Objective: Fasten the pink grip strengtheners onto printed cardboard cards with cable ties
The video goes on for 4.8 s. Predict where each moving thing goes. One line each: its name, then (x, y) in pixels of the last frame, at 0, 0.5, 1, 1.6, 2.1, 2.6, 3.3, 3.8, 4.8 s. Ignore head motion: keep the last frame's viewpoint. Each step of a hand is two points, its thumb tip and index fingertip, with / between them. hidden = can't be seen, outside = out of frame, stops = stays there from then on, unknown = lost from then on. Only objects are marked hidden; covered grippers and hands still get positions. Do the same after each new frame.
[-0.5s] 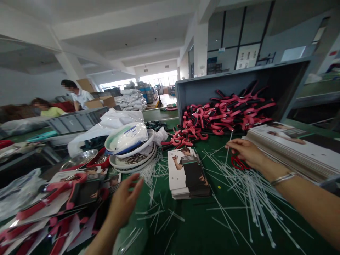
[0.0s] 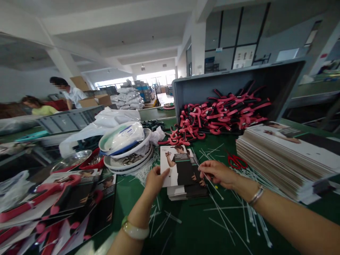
printed cardboard card: (180, 166) (178, 163) (177, 161) (181, 170) (197, 183) (189, 180) (168, 174) (183, 173) (189, 177)
white cable tie: (206, 176) (202, 183) (204, 183) (202, 184) (212, 198) (197, 184) (179, 165) (182, 160) (188, 150)
left hand: (170, 168)/(166, 170) (177, 170)/(170, 162) (177, 173)/(169, 165) (181, 176)/(180, 167) (184, 185)/(184, 170) (179, 180)/(181, 171) (169, 176)/(170, 172) (175, 178)/(175, 166) (183, 180)/(178, 165)
right hand: (197, 169)/(200, 171) (189, 173)/(192, 176) (188, 172)/(192, 177) (189, 164)/(193, 172) (194, 171)/(189, 167) unknown

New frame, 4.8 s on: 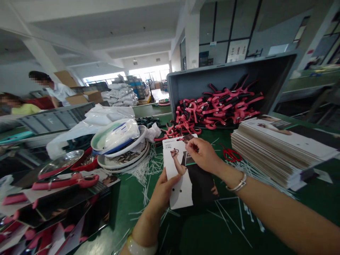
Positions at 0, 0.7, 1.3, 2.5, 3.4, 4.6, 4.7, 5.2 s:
printed cardboard card: (187, 172) (177, 168) (176, 168) (174, 162) (177, 166) (181, 162) (181, 156) (181, 159)
white cable tie: (185, 145) hidden hidden (178, 150) (176, 152) hidden hidden hidden
white cable tie: hidden (212, 195) (239, 159) (194, 164) (195, 172) (179, 160) (180, 163) (175, 168)
left hand: (181, 176)/(175, 161) (171, 174)/(167, 164) (170, 181)/(166, 166) (176, 170)/(175, 162) (175, 173)/(173, 172) (175, 162)/(177, 164) (175, 160)/(176, 163) (187, 160)/(186, 165)
right hand: (186, 149)/(186, 152) (231, 201)/(228, 203) (241, 163)/(237, 159) (183, 165)/(187, 167) (199, 175)/(197, 165) (193, 174)/(190, 167) (195, 172)/(192, 167) (197, 171)/(193, 170)

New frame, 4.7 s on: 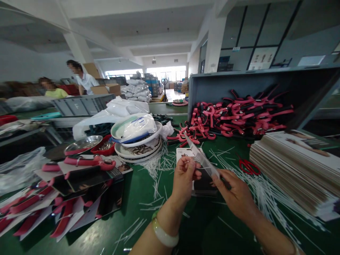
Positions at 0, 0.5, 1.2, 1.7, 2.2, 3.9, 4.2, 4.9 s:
printed cardboard card: (202, 158) (203, 160) (190, 167) (193, 168) (196, 170) (193, 170) (194, 172) (199, 177)
pink and black grip strengthener: hidden hidden hidden (190, 140) (190, 140) (195, 169) (195, 171) (200, 176)
white cable tie: hidden hidden (189, 158) (192, 151) hidden hidden hidden (197, 163)
white cable tie: (197, 165) (192, 168) (185, 173) (197, 184) (194, 184) hidden hidden hidden
left hand: (196, 161)/(194, 164) (210, 162)/(206, 168) (191, 172)/(192, 173) (176, 166)/(178, 170) (186, 180)/(178, 166) (182, 176)/(182, 167) unknown
right hand: (214, 176)/(209, 171) (217, 176)/(210, 175) (207, 188)/(199, 178) (205, 191)/(200, 184) (203, 143)/(199, 141) (194, 187)/(195, 183) (204, 175)/(201, 171) (199, 167)/(197, 170)

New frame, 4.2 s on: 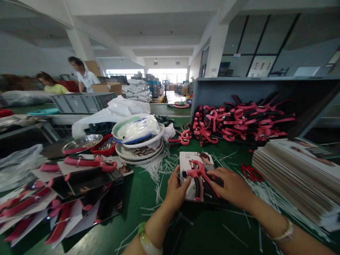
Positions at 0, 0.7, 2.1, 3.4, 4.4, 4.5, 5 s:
printed cardboard card: (200, 177) (206, 183) stops
pink and black grip strengthener: (200, 176) (204, 180) (204, 183) (198, 178) (197, 179) (197, 180) (194, 177)
white cable tie: hidden (202, 168) (199, 168) (195, 171) hidden hidden hidden
right hand: (209, 180)/(206, 176) (204, 171)/(201, 175) (202, 171)/(200, 170) (204, 181)/(199, 184) (211, 197)/(207, 197) (209, 195)/(205, 193) (192, 179)/(189, 175)

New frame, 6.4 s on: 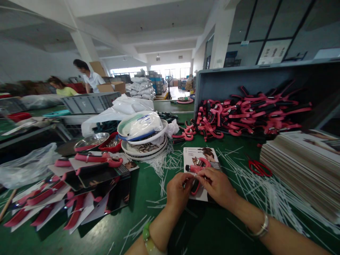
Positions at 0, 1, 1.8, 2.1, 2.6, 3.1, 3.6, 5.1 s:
red-handled scissors: (259, 169) (259, 169) (259, 169) (259, 169) (255, 166) (261, 168) (239, 188) (232, 187)
printed cardboard card: (202, 176) (202, 176) (214, 175) (216, 176) (210, 178) (210, 178) (210, 177) (210, 181)
pink and black grip strengthener: (198, 170) (201, 167) (208, 172) (210, 171) (204, 173) (205, 172) stops
white cable tie: (192, 175) (196, 176) (199, 184) (204, 181) hidden hidden hidden hidden
left hand: (191, 179)/(194, 178) (197, 181)/(198, 179) (196, 183)/(192, 178) (199, 181)/(195, 178) (194, 178)/(191, 175) (194, 180)/(191, 172) (206, 180)/(202, 176) (204, 177)/(204, 177)
right hand: (199, 176)/(197, 179) (203, 175)/(202, 179) (204, 196)/(199, 200) (209, 190)/(206, 196) (257, 168)/(258, 169) (252, 164)/(253, 166) (228, 193)/(228, 190) (220, 180)/(222, 186)

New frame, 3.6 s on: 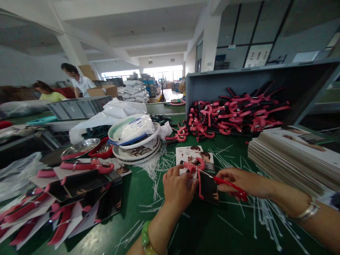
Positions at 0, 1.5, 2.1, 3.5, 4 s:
red-handled scissors: (226, 185) (220, 185) (221, 185) (219, 182) (215, 179)
left hand: (197, 180)/(193, 177) (195, 178)/(195, 178) (169, 166)/(166, 159) (190, 181)/(190, 179) (190, 182)/(189, 178)
right hand: (216, 191)/(217, 188) (209, 179)/(212, 184) (214, 196)/(211, 186) (224, 198)/(213, 188) (215, 195)/(212, 185)

